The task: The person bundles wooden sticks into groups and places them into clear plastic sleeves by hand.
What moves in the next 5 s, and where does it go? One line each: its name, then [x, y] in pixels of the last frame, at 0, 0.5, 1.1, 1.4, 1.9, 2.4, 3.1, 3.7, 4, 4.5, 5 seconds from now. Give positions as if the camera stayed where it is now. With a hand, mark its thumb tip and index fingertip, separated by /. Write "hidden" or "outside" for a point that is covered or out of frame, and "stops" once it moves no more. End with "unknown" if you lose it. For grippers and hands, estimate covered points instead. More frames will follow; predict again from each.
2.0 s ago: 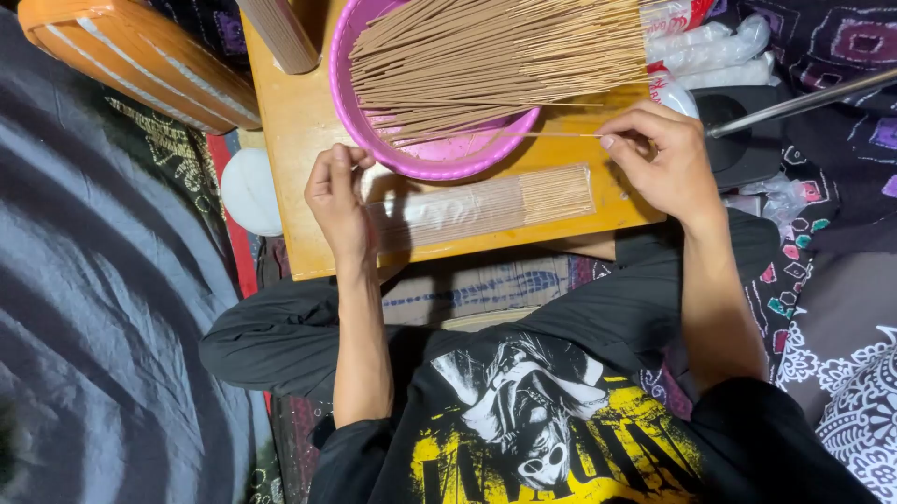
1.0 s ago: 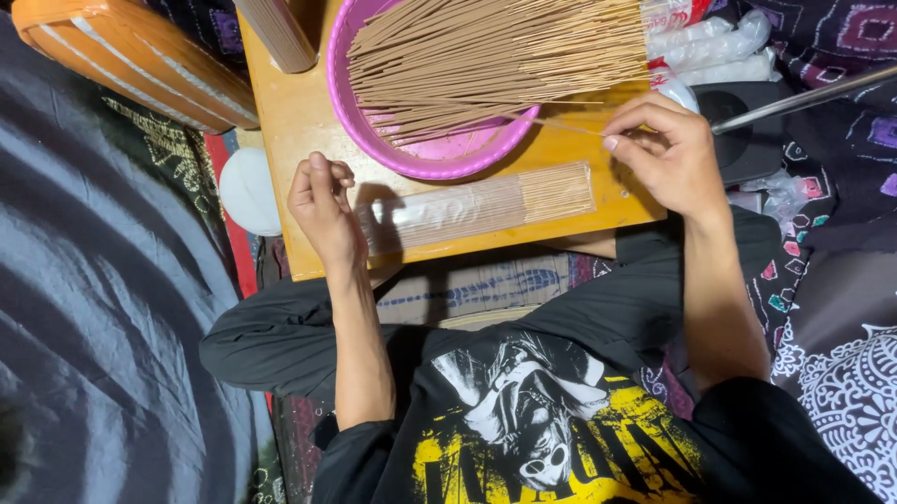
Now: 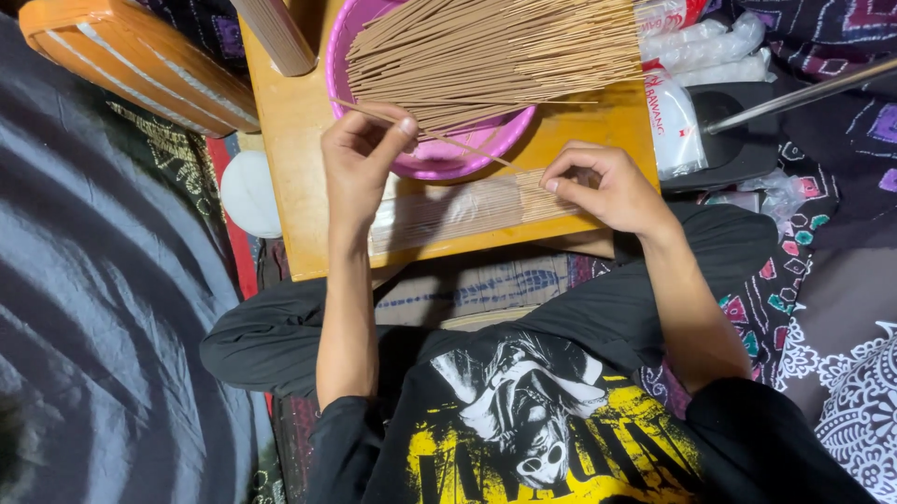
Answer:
thin wooden incense stick: [446, 140] [428, 151] [411, 174] [456, 157] [432, 134] [453, 144] [479, 144] [438, 135] [470, 145] [435, 179] [442, 190]
left hand: [413, 122]/[410, 117] [458, 152]/[456, 146] [495, 169]/[489, 160] [440, 159]/[436, 154] [494, 176]/[488, 163] [407, 60]/[402, 60] [473, 37]/[470, 47] [477, 151]/[473, 139] [411, 138]/[407, 129] [471, 178]/[464, 168] [476, 188]/[469, 176]
right hand: [550, 190]/[545, 187] [544, 165]/[539, 160] [521, 167]/[515, 163] [558, 150]/[551, 147] [516, 195]/[508, 186] [510, 233]/[501, 232] [502, 249]/[491, 245] [537, 173]/[532, 162] [564, 165]/[560, 159] [535, 170]/[527, 167] [538, 176]/[531, 169]

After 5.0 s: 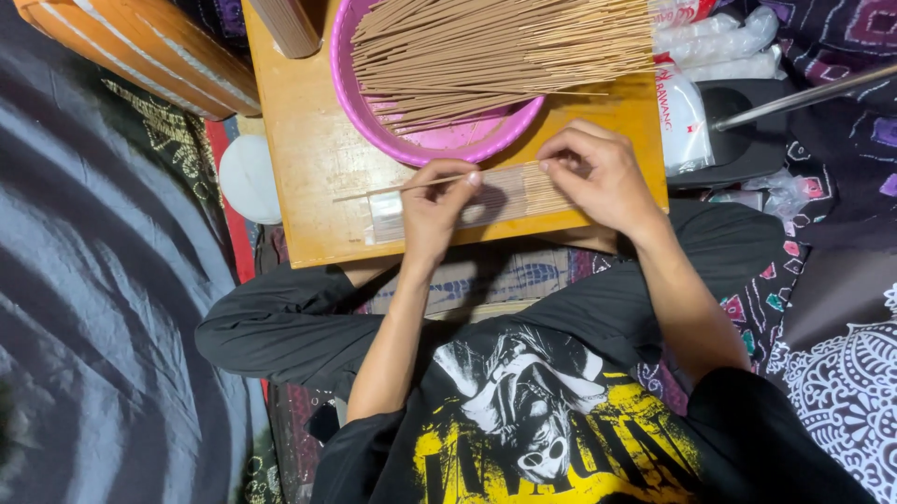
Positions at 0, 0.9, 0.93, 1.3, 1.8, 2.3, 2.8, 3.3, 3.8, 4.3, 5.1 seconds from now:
thin wooden incense stick: [448, 179] [581, 159] [590, 155] [641, 133] [659, 157] [608, 145] [583, 142] [578, 149] [531, 146] [560, 143] [510, 155]
left hand: [483, 178]/[476, 166] [472, 161]/[475, 164] [484, 160]/[486, 164] [575, 146]/[562, 127] [569, 158]/[564, 149] [493, 174]/[488, 153] [477, 181]/[470, 159] [478, 183]/[470, 161] stops
right hand: [547, 167]/[540, 160] [697, 159]/[693, 149] [704, 159]/[701, 148] [744, 147]/[742, 135] [762, 174]/[757, 162] [702, 149]/[698, 140] [683, 148]/[679, 138] [674, 156]/[670, 147] [611, 139]/[609, 132] [650, 145]/[647, 138] [594, 158]/[589, 148]

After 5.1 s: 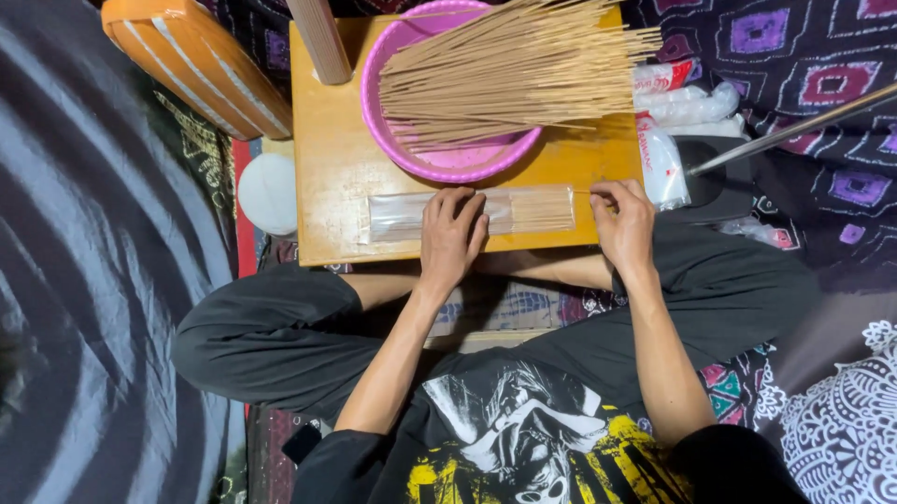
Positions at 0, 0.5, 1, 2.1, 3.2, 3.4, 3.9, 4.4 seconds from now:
thin wooden incense stick: [516, 192] [482, 197] hidden hidden hidden hidden hidden hidden
left hand: [485, 216]/[484, 197] [483, 215]/[480, 194] [500, 231]/[491, 189] [470, 242]/[447, 196] [508, 176]/[517, 158] [503, 185]/[513, 166] [505, 138]/[502, 129] [507, 144]/[506, 134]
right hand: [595, 200]/[591, 191] [560, 205]/[562, 186] [498, 206]/[494, 228] [497, 236]/[498, 197] [546, 128]/[546, 122] [555, 116]/[553, 114] [516, 146]/[506, 137] [526, 158]/[514, 156]

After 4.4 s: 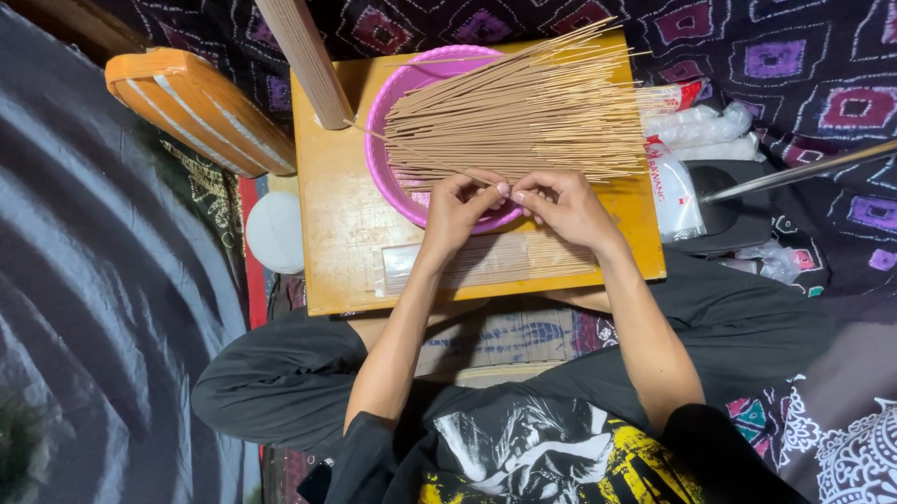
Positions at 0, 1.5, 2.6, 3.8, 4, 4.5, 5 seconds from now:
thin wooden incense stick: [448, 167] [462, 165] [473, 165] [441, 169] [448, 182] [447, 190] [433, 187]
left hand: [504, 189]/[503, 179] [447, 153]/[446, 153] [422, 144]/[420, 147] [517, 186]/[510, 183] [497, 189]/[494, 182] [465, 193]/[461, 185] [461, 193]/[456, 183]
right hand: [523, 201]/[511, 200] [524, 203]/[513, 197] [547, 194]/[543, 186] [528, 194]/[521, 186] [535, 198]/[526, 195] [527, 206]/[519, 200] [518, 202]/[509, 197]

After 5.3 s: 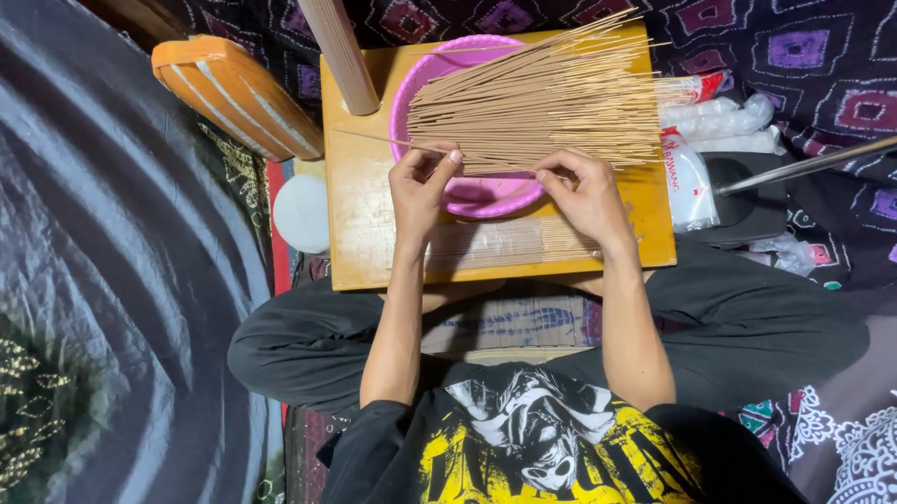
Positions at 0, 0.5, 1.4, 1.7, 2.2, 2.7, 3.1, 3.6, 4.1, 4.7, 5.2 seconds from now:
thin wooden incense stick: [448, 153] [464, 143] [517, 137] [472, 146] [517, 154] [464, 169] [518, 156] [485, 139] [509, 128] [510, 135] [558, 93]
left hand: [458, 155]/[453, 145] [502, 148]/[498, 138] [432, 133]/[430, 127] [477, 145]/[472, 143] [454, 147]/[452, 140] [515, 171]/[511, 161] [446, 143]/[445, 138] [490, 136]/[485, 133] [543, 176]/[534, 177] [510, 92]/[508, 91] [493, 125]/[484, 112]
right hand: [542, 179]/[532, 175] [549, 160]/[550, 145] [605, 140]/[601, 133] [558, 157]/[557, 153] [615, 148]/[607, 149] [555, 159]/[547, 164] [606, 165]/[602, 164] [570, 168]/[570, 156] [549, 190]/[546, 175] [533, 239]/[527, 230] [531, 184]/[532, 174]

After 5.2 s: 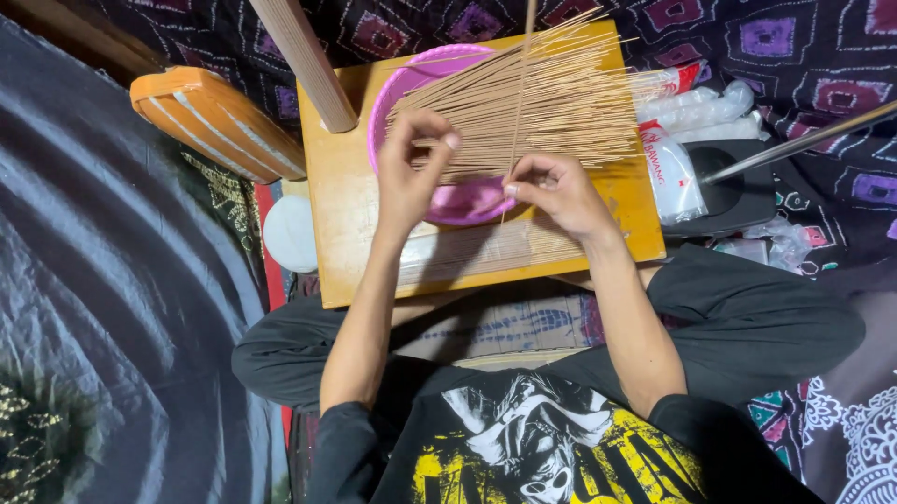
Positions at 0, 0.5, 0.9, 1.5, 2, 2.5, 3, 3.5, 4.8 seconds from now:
thin wooden incense stick: [520, 101] [537, 97] [529, 100] [533, 109] [560, 107] [543, 132] [540, 137] [576, 119] [457, 117]
left hand: [457, 137]/[448, 125] [498, 218]/[507, 212] [490, 203]/[499, 199] [478, 201]/[482, 191] [462, 180]/[466, 177] [444, 182]/[443, 177] [428, 182]/[429, 179] [474, 187]/[481, 181] [473, 167]/[485, 159]
right hand: [503, 190]/[504, 181] [504, 151]/[503, 141] [501, 146]/[501, 144] [547, 79]/[547, 72] [486, 170]/[482, 157] [600, 111]/[600, 96] [562, 132]/[562, 119] [496, 175]/[496, 158] [510, 179]/[493, 185]

